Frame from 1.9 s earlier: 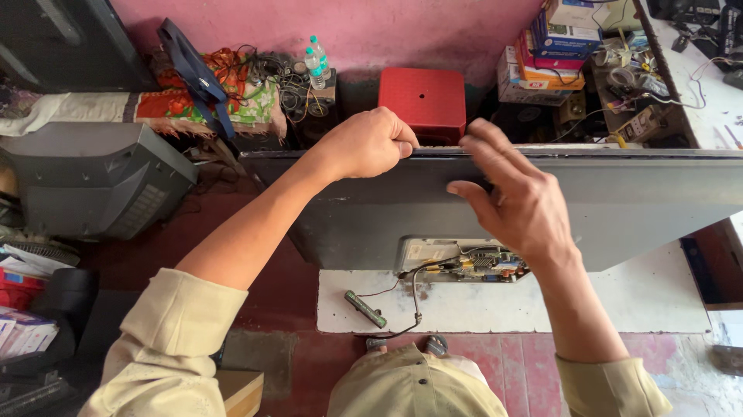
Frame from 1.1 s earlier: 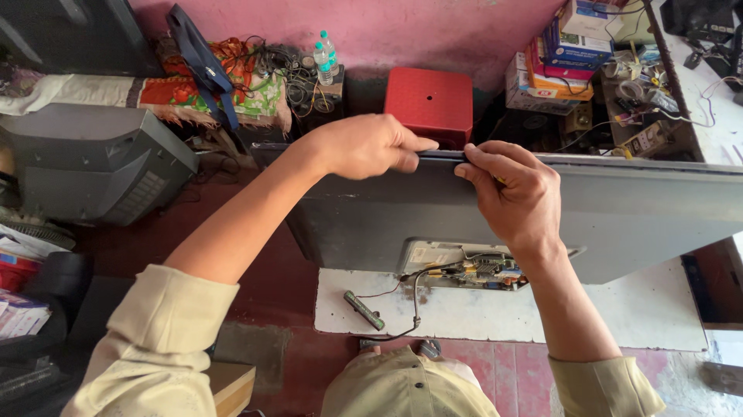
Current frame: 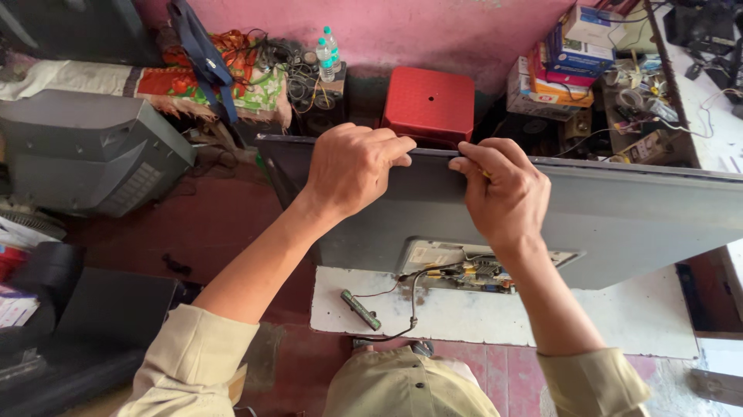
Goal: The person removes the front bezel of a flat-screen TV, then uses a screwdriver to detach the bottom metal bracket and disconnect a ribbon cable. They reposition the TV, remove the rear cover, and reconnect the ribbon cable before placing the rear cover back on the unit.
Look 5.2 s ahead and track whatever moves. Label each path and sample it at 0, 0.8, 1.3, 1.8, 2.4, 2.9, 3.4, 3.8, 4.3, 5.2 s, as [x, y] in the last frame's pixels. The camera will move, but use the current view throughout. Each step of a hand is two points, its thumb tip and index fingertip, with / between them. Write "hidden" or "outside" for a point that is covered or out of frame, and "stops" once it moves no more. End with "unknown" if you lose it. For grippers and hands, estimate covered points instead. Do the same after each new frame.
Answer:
flat-screen TV: [482, 215] [475, 223] [489, 219] [455, 222] [457, 228] [456, 231] [455, 231] [469, 229] [474, 228] [479, 230]
small yellow screwdriver: [484, 175] [605, 210] [594, 202] [716, 220] [728, 204] [724, 193] [728, 209] [720, 238] hidden hidden
left hand: [398, 153]/[409, 150] [532, 196]/[538, 168] [529, 180]/[534, 173] [633, 199]/[635, 182] [634, 197]/[621, 196] [627, 195]/[616, 193] [625, 195]/[618, 191] [642, 207]/[638, 195] [645, 209]/[625, 203] [713, 202]/[692, 206]
right hand: [454, 155]/[463, 147] [573, 188]/[585, 171] [566, 179]/[575, 173] [676, 192]/[692, 175] [673, 194]/[667, 199] [669, 192]/[668, 199] [670, 189]/[670, 195] [686, 221]/[689, 189] [673, 204]/[686, 194] [741, 197]/[738, 207]

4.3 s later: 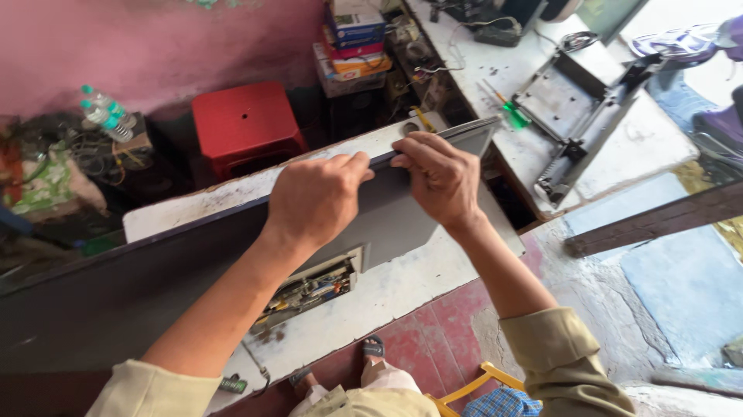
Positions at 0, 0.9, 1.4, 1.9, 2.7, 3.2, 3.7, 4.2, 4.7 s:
flat-screen TV: [232, 264] [255, 256] [259, 252] [260, 239] [258, 237] [252, 246] [255, 256] stops
small yellow screwdriver: hidden hidden hidden [485, 128] hidden hidden [469, 124] [467, 138] [469, 138]
left hand: [371, 175]/[357, 176] [432, 139]/[425, 147] [432, 138]/[424, 141] [429, 130]/[438, 118] [433, 137]/[428, 125] [411, 163]/[385, 133] [417, 144]/[411, 150] [415, 146]/[406, 154] [415, 146]/[402, 153]
right hand: [399, 157]/[401, 145] [453, 125]/[460, 131] [451, 125]/[469, 136] [453, 133]/[454, 113] [455, 118]/[457, 114] [433, 129]/[428, 108] [437, 136]/[433, 143] stops

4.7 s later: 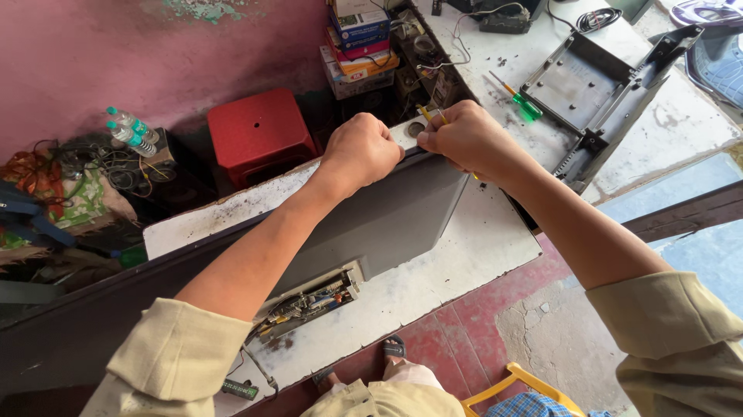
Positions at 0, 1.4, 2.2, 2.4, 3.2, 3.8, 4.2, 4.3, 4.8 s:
flat-screen TV: [244, 272] [243, 277] [236, 279] [240, 272] [218, 274] [221, 278] [216, 284] stops
small yellow screwdriver: [457, 141] [455, 142] [460, 145] [454, 148] [433, 162] [424, 147] stops
left hand: [402, 153]/[389, 161] [407, 154]/[387, 162] [412, 151]/[393, 159] [412, 143]/[396, 153] [379, 132]/[373, 146] [377, 136]/[374, 145] [369, 150]/[372, 158] [369, 152]/[373, 159] [390, 146]/[375, 161]
right hand: [419, 137]/[426, 147] [415, 138]/[432, 151] [417, 138]/[419, 140] [469, 158]/[476, 132] [433, 166]/[427, 155] [417, 143]/[416, 138] [428, 135]/[433, 151] [427, 134]/[434, 150] [430, 139]/[436, 148]

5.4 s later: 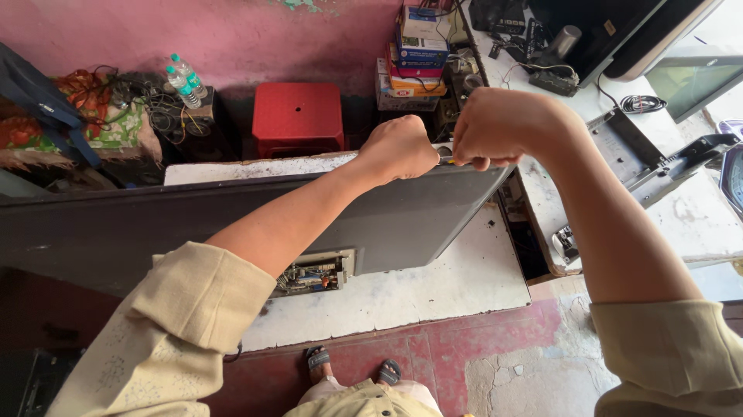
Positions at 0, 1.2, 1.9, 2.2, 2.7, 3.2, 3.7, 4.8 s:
flat-screen TV: [232, 237] [232, 236] [233, 229] [237, 226] [227, 223] [232, 235] stops
small yellow screwdriver: [456, 160] [456, 152] [430, 104] [489, 119] [465, 150] [462, 137] [514, 147] [450, 167]
left hand: [412, 162]/[410, 166] [427, 159]/[414, 167] [426, 151]/[410, 156] [433, 151]/[414, 156] [429, 144]/[411, 149] [428, 161]/[411, 162] [433, 165]/[416, 171] [430, 158]/[415, 166]
right hand: [466, 162]/[464, 167] [462, 143]/[460, 149] [442, 103]/[452, 108] [474, 131]/[466, 116] [443, 148]/[438, 134] [443, 158]/[452, 163] [516, 166]/[500, 135] [456, 192]/[452, 178]

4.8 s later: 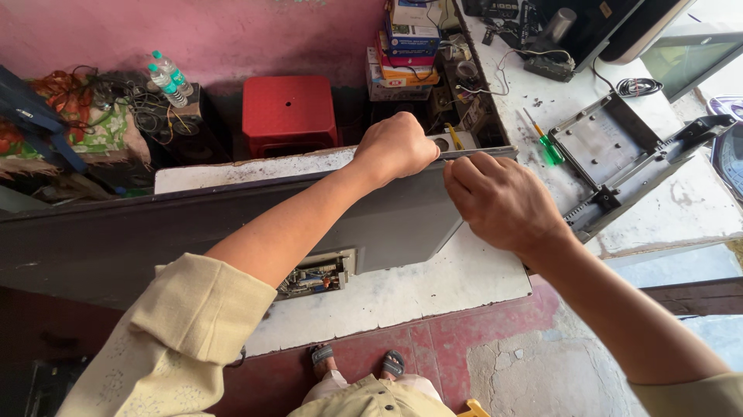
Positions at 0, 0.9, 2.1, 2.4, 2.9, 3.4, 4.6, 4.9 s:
flat-screen TV: [232, 241] [237, 243] [246, 229] [248, 229] [250, 231] [245, 231] [249, 238] [253, 241]
small yellow screwdriver: [450, 163] [449, 164] [454, 134] [450, 128] [441, 121] hidden hidden hidden
left hand: [429, 153]/[414, 161] [426, 152]/[416, 155] [429, 165]/[418, 151] [428, 168]/[411, 161] [432, 166]/[415, 168] [433, 166]/[427, 162] [429, 179]/[434, 177] [429, 179]/[433, 178]
right hand: [457, 188]/[453, 174] [458, 184]/[454, 168] [448, 146]/[439, 149] [448, 147]/[440, 147] [450, 150]/[448, 149] [449, 142]/[452, 151] [474, 146]/[481, 156] [451, 147]/[469, 150]

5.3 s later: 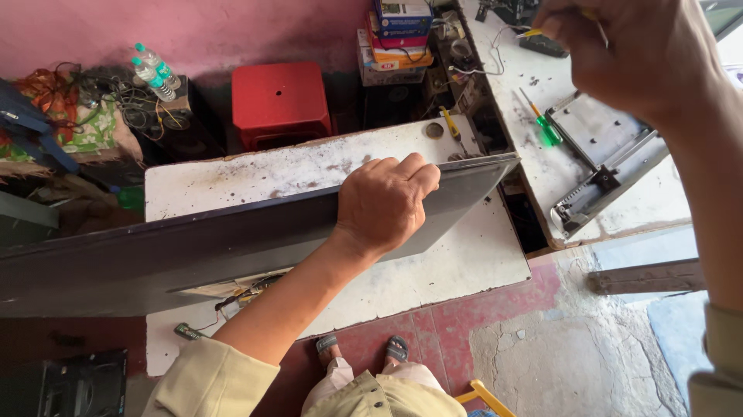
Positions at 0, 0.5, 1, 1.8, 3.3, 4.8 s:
flat-screen TV: [238, 255] [240, 253] [233, 245] [237, 248] [319, 190] [227, 320]
small yellow screwdriver: [557, 25] [460, 184] [448, 172] [467, 182] hidden hidden
left hand: [418, 185]/[423, 188] [417, 177]/[418, 171] [424, 159]/[415, 160] [414, 170]/[394, 171] [146, 258]/[74, 272] [51, 220]/[99, 216]
right hand: [542, 43]/[536, 34] [455, 173]/[440, 157] [453, 160]/[438, 152] [452, 158]/[464, 132] [478, 153]/[480, 167] [464, 402]/[480, 356]

